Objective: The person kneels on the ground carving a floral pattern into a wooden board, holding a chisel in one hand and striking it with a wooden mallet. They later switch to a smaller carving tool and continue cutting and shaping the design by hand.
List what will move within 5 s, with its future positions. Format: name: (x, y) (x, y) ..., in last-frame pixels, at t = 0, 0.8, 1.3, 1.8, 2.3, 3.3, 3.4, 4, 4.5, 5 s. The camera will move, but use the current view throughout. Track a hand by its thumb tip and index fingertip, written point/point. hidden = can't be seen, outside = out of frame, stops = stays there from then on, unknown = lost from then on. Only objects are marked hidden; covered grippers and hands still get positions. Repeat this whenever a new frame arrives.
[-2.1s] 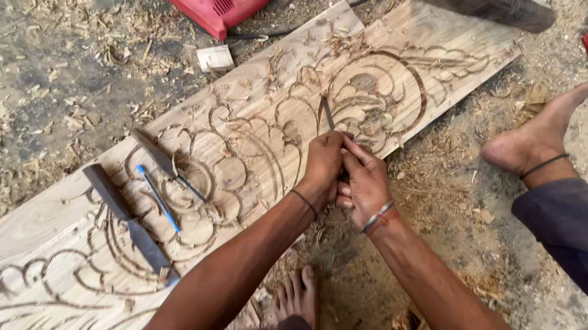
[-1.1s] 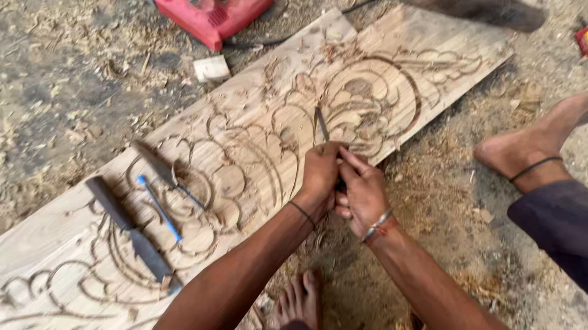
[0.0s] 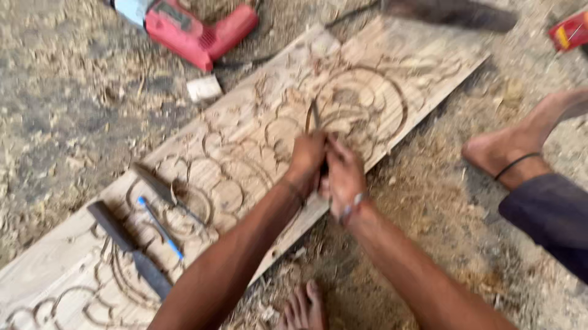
slim chisel with dark handle: (320, 136) (317, 139) (320, 129) (315, 170) (317, 159) (314, 135) (311, 143) (343, 119) (339, 82) (368, 77)
bunch of chisels and blue pen: (153, 233) (153, 233) (153, 233) (153, 233) (153, 233) (153, 233) (153, 233) (156, 226) (109, 277) hidden
left hand: (324, 138)/(332, 152) (315, 143)/(327, 157) (323, 131)/(327, 148) (309, 168)/(330, 166) (316, 154)/(334, 154) (313, 143)/(322, 158) (311, 138)/(324, 146) (217, 194)/(203, 164) (145, 286)/(134, 263) unknown
right hand: (330, 158)/(327, 140) (327, 160)/(320, 147) (326, 142)/(316, 132) (324, 182)/(316, 168) (327, 173)/(324, 157) (322, 155)/(319, 141) (322, 152)/(317, 138) (350, 134)/(346, 116) (349, 91)/(341, 75) (374, 93)/(367, 81)

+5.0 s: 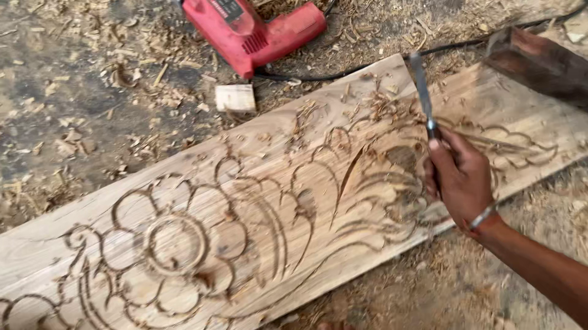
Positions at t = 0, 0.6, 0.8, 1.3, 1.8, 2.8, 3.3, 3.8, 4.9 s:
slim chisel with dark handle: (430, 122) (408, 110) (409, 113) (400, 95) (302, 271) (304, 287) (306, 274) (314, 257) (309, 228)
right hand: (431, 144)/(426, 125) (409, 133)/(406, 113) (408, 135)/(407, 115) (400, 121)/(402, 109) (289, 321)/(306, 293) outside/(314, 305) (300, 317)/(316, 291) (309, 296)/(323, 275) (303, 248)/(320, 234)

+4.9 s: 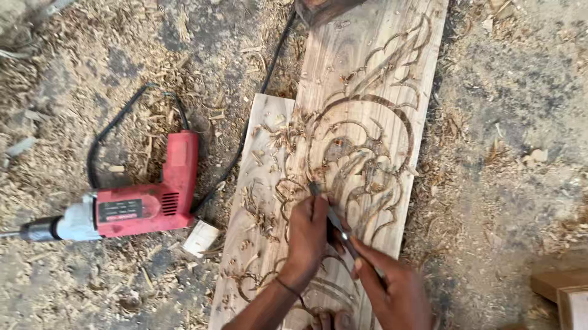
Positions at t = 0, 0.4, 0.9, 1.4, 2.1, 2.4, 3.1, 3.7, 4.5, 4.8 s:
slim chisel with dark handle: (343, 233) (327, 222) (327, 194) (333, 209) (321, 204) (325, 214) (337, 209) (334, 204) (329, 187) (332, 197)
left hand: (319, 191)/(334, 204) (318, 196)/(334, 197) (325, 187)/(341, 196) (330, 204)/(345, 206) (322, 181)/(335, 192) (323, 192)/(339, 197) (335, 200)/(351, 205) (336, 193)/(353, 201) (332, 176)/(347, 187) (334, 186)/(350, 192)
right hand: (353, 252)/(354, 227) (336, 245)/(334, 218) (337, 229)/(334, 205) (347, 247)/(341, 220) (329, 224)/(324, 200) (331, 238)/(328, 214) (352, 239)/(344, 213) (351, 235)/(343, 211) (341, 217)/(337, 194) (349, 234)/(344, 207)

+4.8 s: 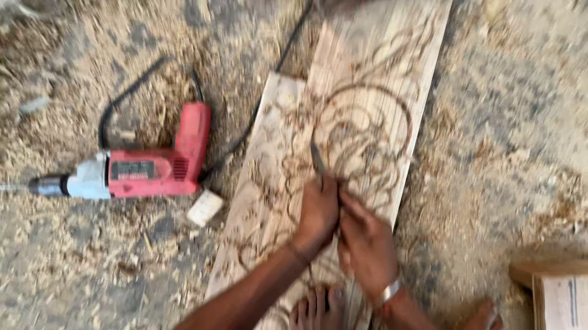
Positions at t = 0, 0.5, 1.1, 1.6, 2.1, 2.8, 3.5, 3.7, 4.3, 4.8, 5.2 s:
slim chisel with dark handle: (329, 186) (330, 187) (325, 183) (321, 177) (325, 165) (317, 169) (336, 202) (338, 196) (331, 189) (327, 170) (326, 178)
left hand: (331, 177)/(346, 184) (335, 178)/(348, 181) (329, 167)/(343, 175) (328, 156)/(334, 176) (327, 155)/(337, 164) (321, 157)/(329, 172) (332, 196)/(352, 200) (331, 194)/(350, 199) (329, 184)/(347, 189) (324, 167)/(344, 180) (324, 175)/(340, 181)
right hand: (344, 219)/(340, 195) (348, 215)/(342, 195) (335, 203)/(330, 180) (329, 194)/(327, 177) (327, 195)/(324, 177) (316, 196)/(318, 176) (349, 225)/(344, 203) (348, 222)/(342, 199) (340, 211)/(336, 189) (332, 193)/(330, 177) (334, 204)/(329, 186)

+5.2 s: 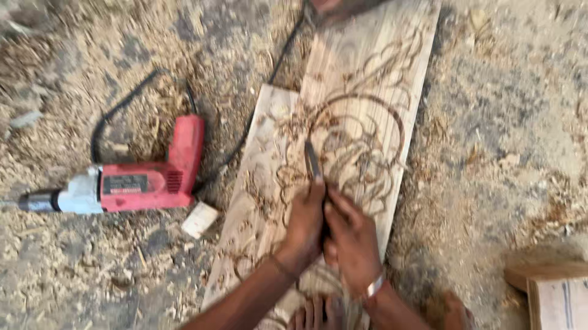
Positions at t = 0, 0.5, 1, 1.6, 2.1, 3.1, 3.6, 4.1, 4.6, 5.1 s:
slim chisel with dark handle: (321, 186) (319, 182) (316, 177) (320, 172) (320, 160) (323, 191) (328, 201) (326, 190) (321, 187) (320, 184)
left hand: (319, 183)/(335, 189) (317, 177)/(333, 182) (315, 165)/(330, 173) (317, 163)/(334, 172) (317, 158)/(333, 167) (319, 191)/(338, 194) (325, 201)/(342, 201) (323, 191)/(342, 195) (319, 188)/(338, 193) (318, 186)/(335, 189)
right hand: (329, 213)/(325, 194) (327, 203)/(323, 184) (324, 196)/(323, 177) (325, 192)/(324, 174) (324, 188)/(326, 169) (334, 218)/(327, 198) (341, 223)/(333, 205) (337, 212)/(331, 195) (331, 211)/(326, 191) (329, 206)/(325, 188)

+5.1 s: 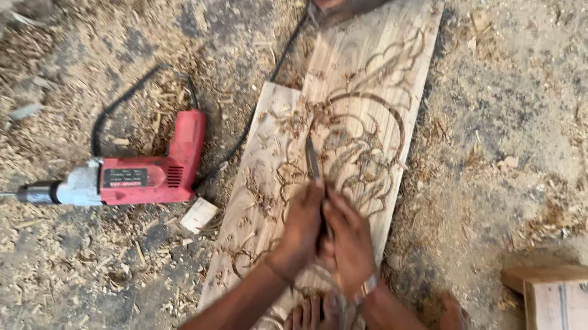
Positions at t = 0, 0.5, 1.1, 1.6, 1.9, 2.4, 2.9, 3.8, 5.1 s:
slim chisel with dark handle: (320, 183) (316, 182) (322, 172) (321, 167) (320, 164) (385, 163) (313, 171) (306, 160) (409, 139)
left hand: (318, 185)/(334, 189) (316, 172)/(330, 180) (320, 170)/(336, 176) (318, 161)/(333, 167) (319, 158)/(335, 167) (315, 158)/(325, 156) (310, 169)/(328, 173) (307, 156)/(315, 171) (320, 225)/(332, 190)
right hand: (328, 205)/(324, 187) (326, 198)/(322, 182) (331, 196)/(330, 180) (328, 186)/(324, 170) (328, 186)/(330, 168) (397, 170)/(386, 161) (316, 197)/(319, 178) (304, 183)/(310, 162) (443, 145)/(416, 130)

